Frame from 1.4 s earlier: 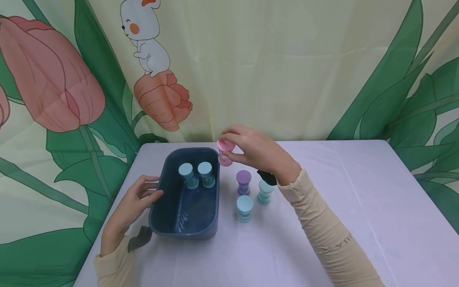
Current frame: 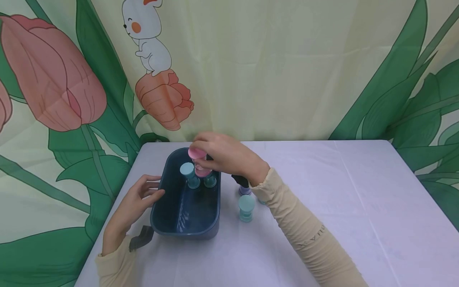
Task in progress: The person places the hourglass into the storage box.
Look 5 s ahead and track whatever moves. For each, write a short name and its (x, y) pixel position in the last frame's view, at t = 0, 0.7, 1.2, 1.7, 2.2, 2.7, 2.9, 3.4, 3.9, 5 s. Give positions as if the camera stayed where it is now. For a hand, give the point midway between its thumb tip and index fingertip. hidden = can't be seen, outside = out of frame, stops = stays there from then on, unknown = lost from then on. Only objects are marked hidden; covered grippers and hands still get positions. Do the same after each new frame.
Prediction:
pink hourglass: (200, 161) (191, 168) (189, 175) (186, 180) (185, 184) (184, 188) stops
right hand: (195, 158) (187, 166) (183, 172) (178, 176) (177, 181) (176, 187) (177, 188) (176, 187) (179, 182) (202, 178)

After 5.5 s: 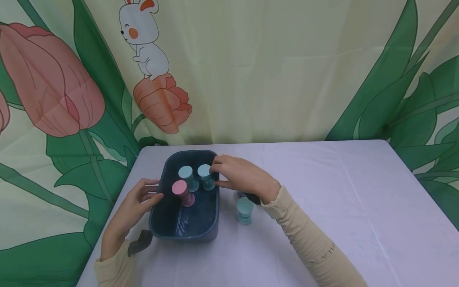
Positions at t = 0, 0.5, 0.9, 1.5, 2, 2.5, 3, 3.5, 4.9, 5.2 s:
purple hourglass: (242, 182) (242, 182) (242, 182) (242, 182) (244, 185) (243, 185) (240, 178) (237, 174) (223, 169) (218, 170)
right hand: (216, 181) (229, 183) (240, 184) (242, 184) (242, 185) (243, 183) (241, 176) (238, 171) (224, 166) (220, 168)

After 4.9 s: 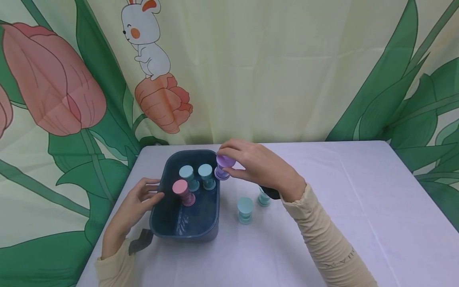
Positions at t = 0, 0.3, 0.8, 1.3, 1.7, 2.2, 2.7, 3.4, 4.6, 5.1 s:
purple hourglass: (224, 167) (220, 168) (212, 169) (208, 173) (206, 176) (204, 180) (204, 184) (203, 190) stops
right hand: (225, 165) (220, 167) (211, 169) (206, 172) (204, 177) (201, 179) (200, 183) (199, 190) (198, 190) (204, 190)

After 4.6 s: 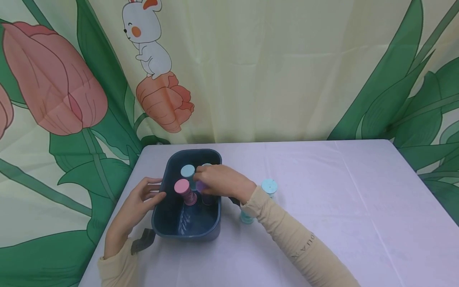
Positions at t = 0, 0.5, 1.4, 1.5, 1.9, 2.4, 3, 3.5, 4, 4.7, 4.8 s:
light blue hourglass: (246, 215) (246, 215) (246, 215) (246, 215) (246, 215) (246, 215) (246, 215) (246, 215) (249, 210) (245, 201) (245, 197)
right hand: (200, 190) (206, 190) (220, 192) (222, 192) (229, 196) (235, 200) (240, 205) (242, 210) (243, 211) (241, 199) (241, 196)

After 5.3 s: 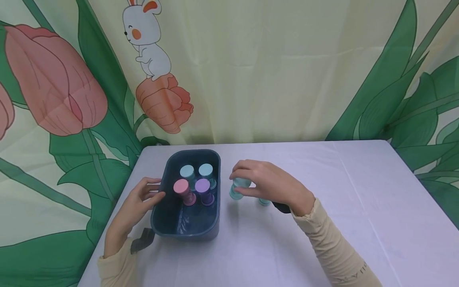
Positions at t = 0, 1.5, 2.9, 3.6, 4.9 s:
light blue hourglass: (239, 187) (220, 177) (187, 193) (184, 203) (185, 212)
right hand: (236, 187) (217, 176) (177, 195) (172, 205) (173, 217)

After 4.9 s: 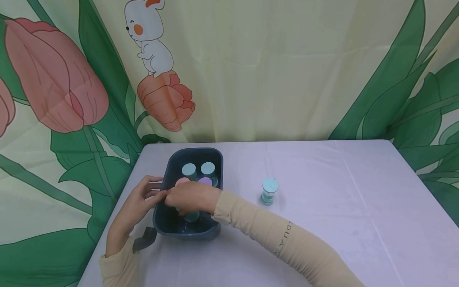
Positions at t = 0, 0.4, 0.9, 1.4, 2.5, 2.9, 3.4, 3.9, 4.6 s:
right hand: (176, 215) (174, 211) (175, 205) (190, 198) (231, 185) (245, 184) (259, 183) (264, 185) (269, 190)

